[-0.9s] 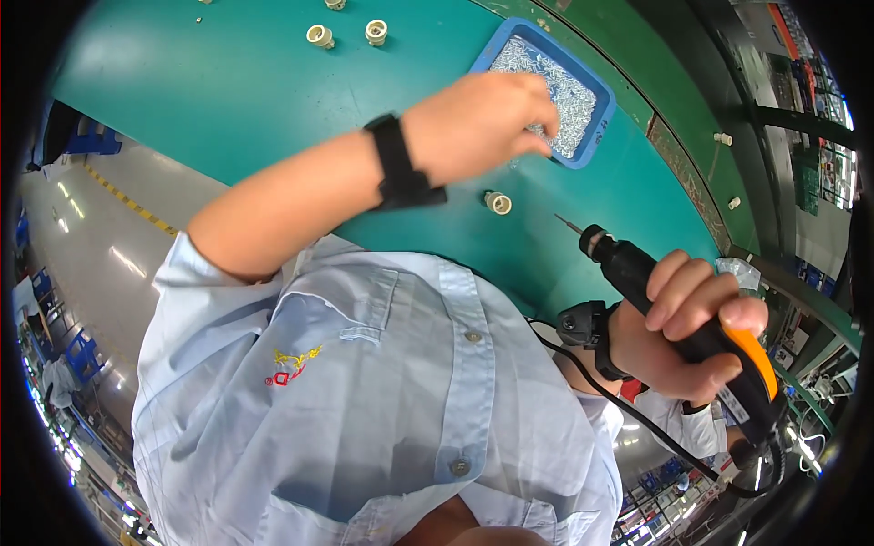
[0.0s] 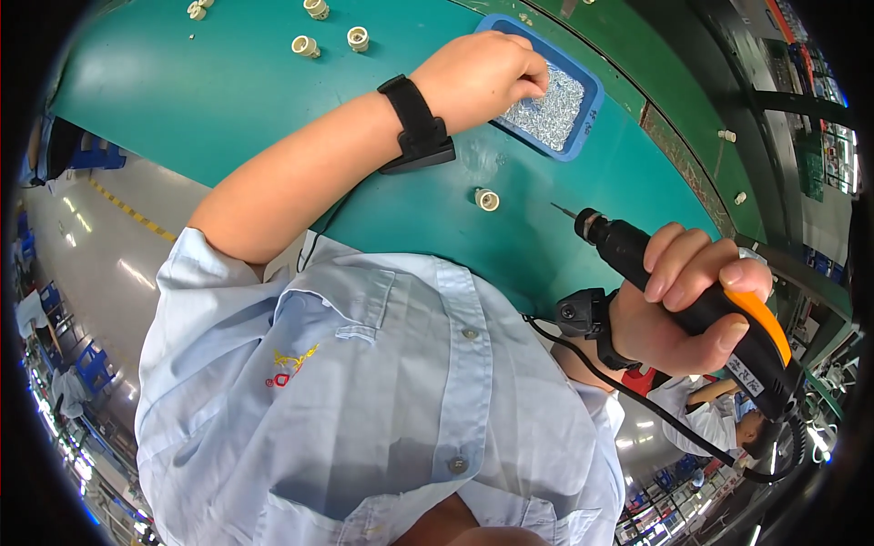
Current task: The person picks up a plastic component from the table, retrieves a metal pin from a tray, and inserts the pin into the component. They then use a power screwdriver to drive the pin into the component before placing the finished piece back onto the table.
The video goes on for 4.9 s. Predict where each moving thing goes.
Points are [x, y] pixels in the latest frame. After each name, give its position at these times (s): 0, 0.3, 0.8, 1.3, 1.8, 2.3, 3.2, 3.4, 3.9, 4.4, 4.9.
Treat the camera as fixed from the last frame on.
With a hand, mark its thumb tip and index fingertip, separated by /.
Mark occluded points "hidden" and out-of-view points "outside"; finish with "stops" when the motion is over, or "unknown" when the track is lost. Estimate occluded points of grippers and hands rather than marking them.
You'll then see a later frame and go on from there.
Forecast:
black and orange power screwdriver: [694, 303] [692, 317] [670, 331] [665, 292] [641, 253] [645, 239] [694, 336] [691, 340] [691, 320] [679, 318] [690, 306]
cream plastic socket component: [486, 199] [486, 199] [486, 199] [497, 195] [501, 197] [503, 194] hidden hidden hidden hidden hidden
small metal pin: hidden [532, 199] [510, 219] [510, 208] hidden hidden hidden hidden hidden hidden hidden
left hand: [531, 94]/[531, 88] [521, 178]/[520, 164] [503, 229]/[508, 210] [495, 211]/[511, 190] [496, 208]/[509, 189] [499, 207]/[512, 189] outside outside [477, 182]/[486, 178] [514, 122]/[518, 106] [535, 91]/[541, 82]
right hand: [743, 358]/[743, 276] [754, 401]/[765, 317] [716, 414]/[722, 319] [710, 362]/[703, 256] [658, 253]/[645, 191] [647, 227]/[628, 184] [700, 352]/[700, 307] [697, 352]/[698, 305] [697, 328]/[698, 278] [691, 332]/[692, 279] [707, 326]/[710, 260]

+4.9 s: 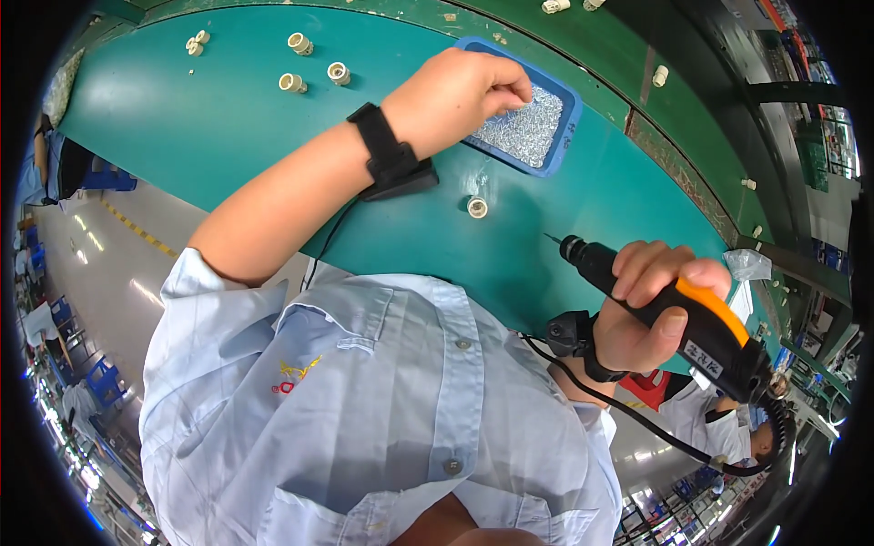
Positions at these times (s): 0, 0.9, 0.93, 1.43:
black and orange power screwdriver: [669, 314] [649, 330] [644, 323] [613, 266]
left hand: [515, 111]/[522, 101] [495, 224]/[507, 206] [497, 215]/[512, 195] [491, 223]/[497, 208]
right hand: [686, 334]/[690, 265] [708, 416]/[703, 317] [707, 411]/[701, 310] [642, 319]/[631, 209]

